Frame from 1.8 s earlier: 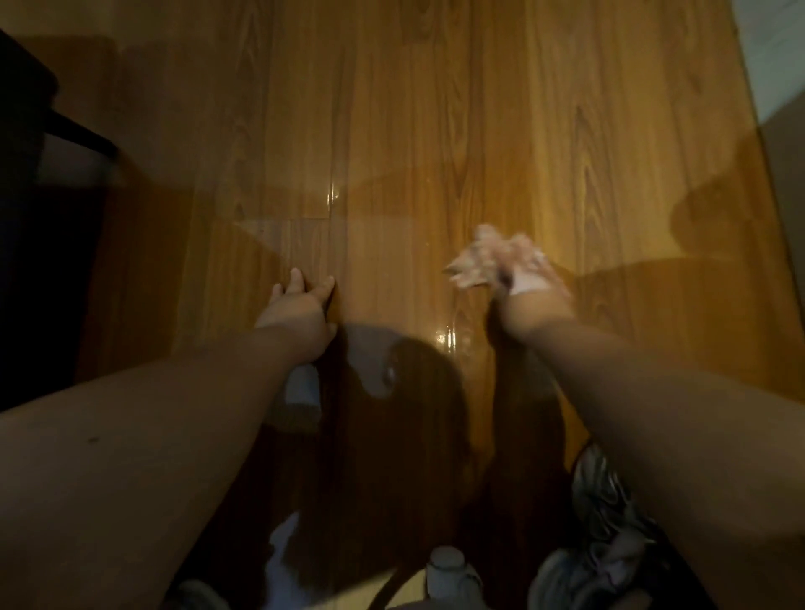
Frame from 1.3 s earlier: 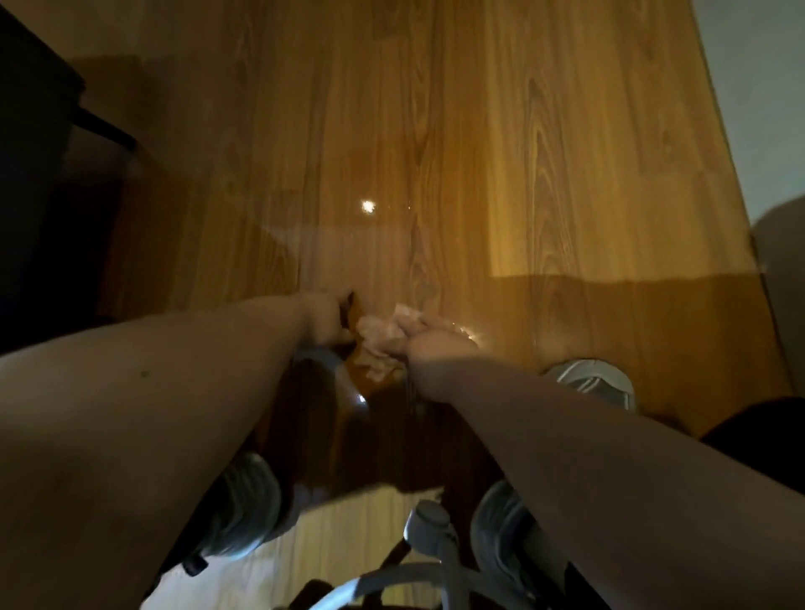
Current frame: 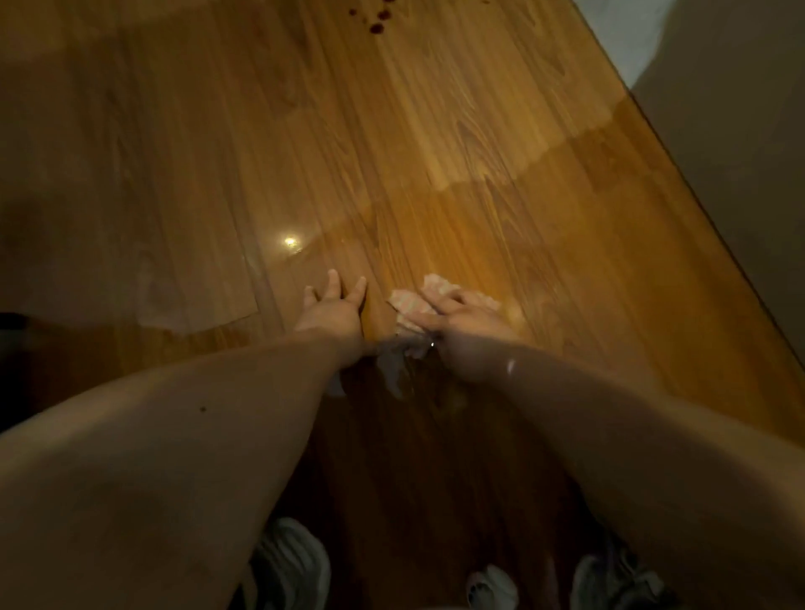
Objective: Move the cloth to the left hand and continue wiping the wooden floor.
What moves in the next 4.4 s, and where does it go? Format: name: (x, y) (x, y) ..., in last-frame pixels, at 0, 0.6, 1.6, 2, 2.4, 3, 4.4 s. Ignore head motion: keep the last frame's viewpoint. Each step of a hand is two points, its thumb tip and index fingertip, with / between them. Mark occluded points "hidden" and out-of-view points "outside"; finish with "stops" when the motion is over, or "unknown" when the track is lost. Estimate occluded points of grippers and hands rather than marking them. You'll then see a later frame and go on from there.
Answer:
pink and white cloth: (430, 307) (404, 328) (538, 189) (660, 181) (467, 216) (454, 203) (572, 96)
left hand: (384, 351)/(363, 273) (353, 350)/(360, 274) (405, 281)/(391, 229) (414, 271)/(394, 219) (412, 274)/(383, 198) (400, 231)/(375, 173) (408, 226)/(383, 154)
right hand: (427, 333)/(406, 300) (426, 347)/(414, 314) (510, 234)/(500, 226) (643, 226)/(655, 189) (470, 256)/(441, 221) (462, 242)/(434, 205) (573, 132)/(569, 117)

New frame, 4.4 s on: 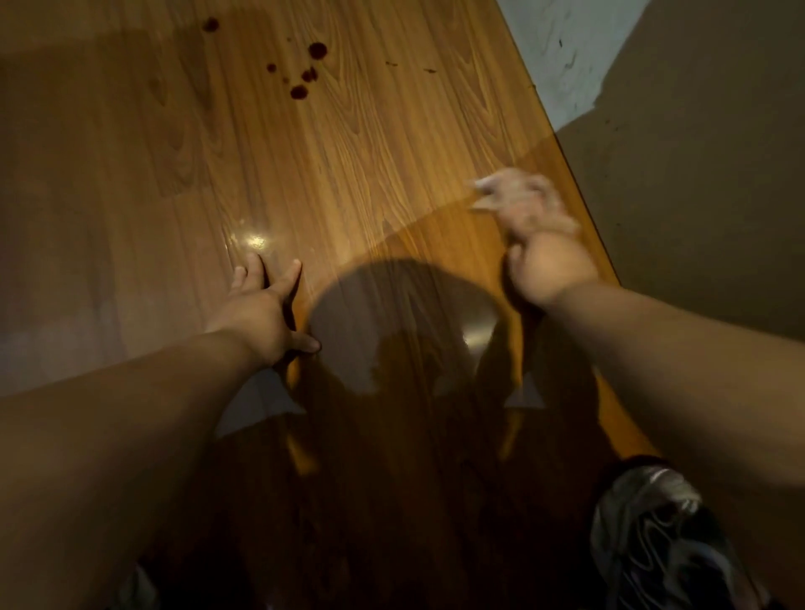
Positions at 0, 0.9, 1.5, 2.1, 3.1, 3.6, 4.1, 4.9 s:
pink and white cloth: (519, 201) (401, 204) (448, 159) (441, 191) (237, 313) (336, 241) (270, 234) (296, 333)
left hand: (316, 345)/(293, 253) (282, 311)/(227, 221) (266, 316)/(226, 224) (259, 318)/(232, 260) (267, 342)/(264, 292) (352, 286)/(371, 240) (318, 280)/(317, 247) (306, 388)/(323, 339)
right hand: (518, 246)/(517, 221) (371, 269)/(374, 257) (421, 204)/(428, 207) (432, 246)/(433, 232) (394, 287)/(393, 241) (411, 238)/(426, 199) (412, 240)/(425, 201) (402, 301)/(403, 263)

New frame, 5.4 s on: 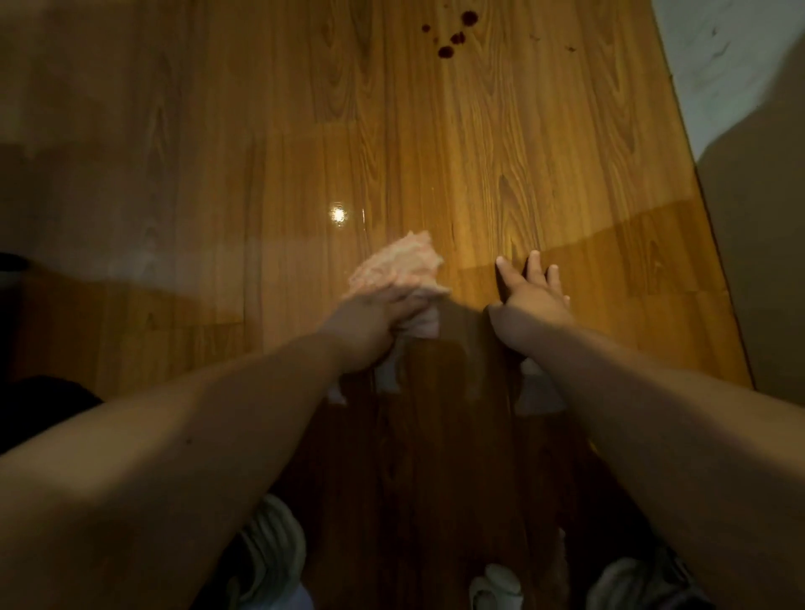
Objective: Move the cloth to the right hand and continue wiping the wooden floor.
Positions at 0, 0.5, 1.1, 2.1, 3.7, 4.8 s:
pink and white cloth: (402, 279) (308, 345) (172, 236) (54, 314) (76, 217) (100, 189)
left hand: (397, 316)/(424, 284) (297, 333)/(296, 336) (172, 264)/(195, 221) (92, 310)/(58, 319) (165, 209)/(161, 192) (155, 176)/(126, 159)
right hand: (491, 301)/(500, 255) (396, 333)/(401, 299) (177, 230)/(153, 231) (262, 240)/(260, 200) (263, 227)/(265, 192) (265, 232)/(268, 191)

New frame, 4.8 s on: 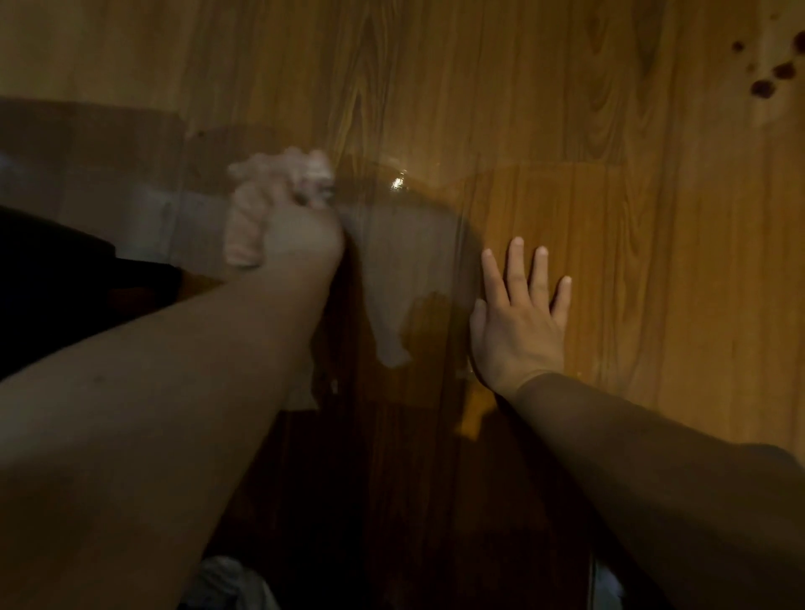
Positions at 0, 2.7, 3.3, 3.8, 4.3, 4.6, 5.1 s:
pink and white cloth: (274, 199) (659, 530) (668, 458) (720, 438) outside (680, 439) outside
left hand: (342, 192)/(306, 162) (556, 428)/(556, 370) (549, 437)/(557, 370) (560, 472)/(553, 396) (569, 503)/(559, 398) (586, 473)/(564, 404) outside
right hand: (478, 298)/(491, 245) (630, 574)/(608, 528) (636, 491)/(607, 432) (688, 459)/(670, 420) (761, 450)/(742, 415) (704, 432)/(683, 419) outside

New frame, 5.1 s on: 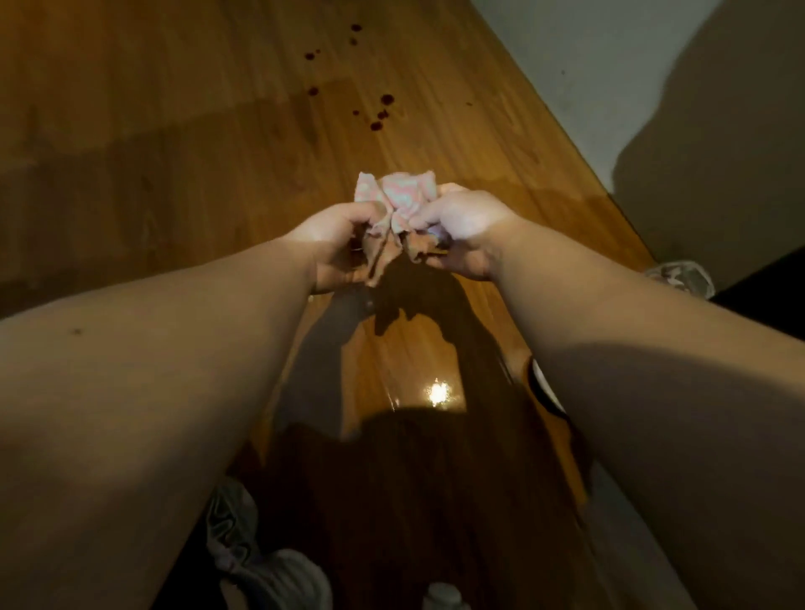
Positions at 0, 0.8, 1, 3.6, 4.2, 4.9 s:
pink and white cloth: (396, 219) (387, 195) (393, 144) (496, 107) (431, 135) (462, 62)
left hand: (386, 229)/(398, 224) (354, 192)/(373, 167) (383, 124)/(401, 89) (330, 181)/(306, 148) (316, 171)/(291, 143) (314, 174)/(285, 140)
right hand: (411, 232)/(403, 209) (405, 189)/(396, 189) (387, 96)/(381, 116) (484, 140)/(483, 128) (428, 146)/(422, 142) (453, 55)/(462, 53)

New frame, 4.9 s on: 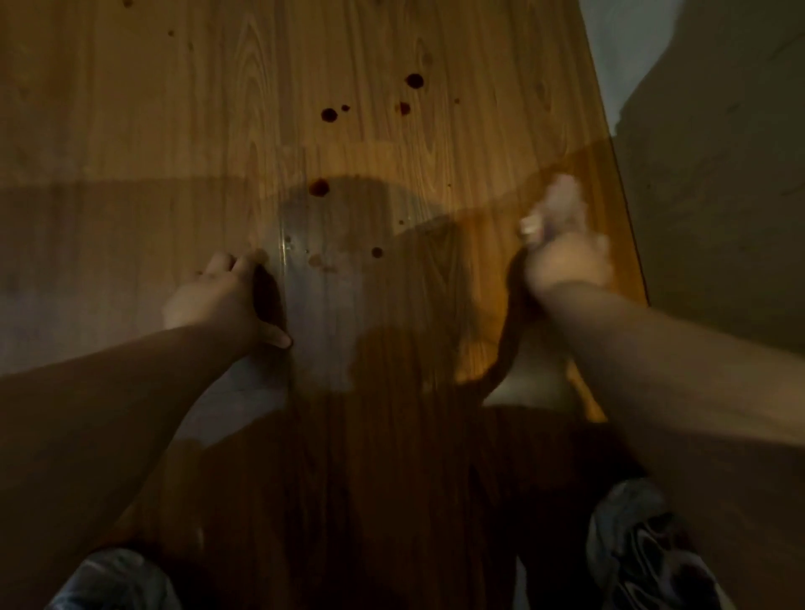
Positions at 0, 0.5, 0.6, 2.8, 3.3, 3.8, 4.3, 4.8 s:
pink and white cloth: (561, 221) (412, 226) (505, 193) (630, 241) (370, 324) (527, 207) (300, 345) (153, 316)
left hand: (288, 347)/(257, 264) (292, 346)/(258, 259) (291, 344)/(257, 257) (355, 302)/(355, 238) (271, 331)/(287, 285) (220, 296)/(201, 292) (259, 327)/(239, 285) (181, 327)/(146, 314)
right hand: (552, 213)/(565, 200) (401, 250)/(397, 226) (486, 217)/(499, 193) (598, 272)/(608, 234) (362, 352)/(348, 302) (478, 218)/(476, 212) (353, 295)/(333, 257) (426, 273)/(438, 237)

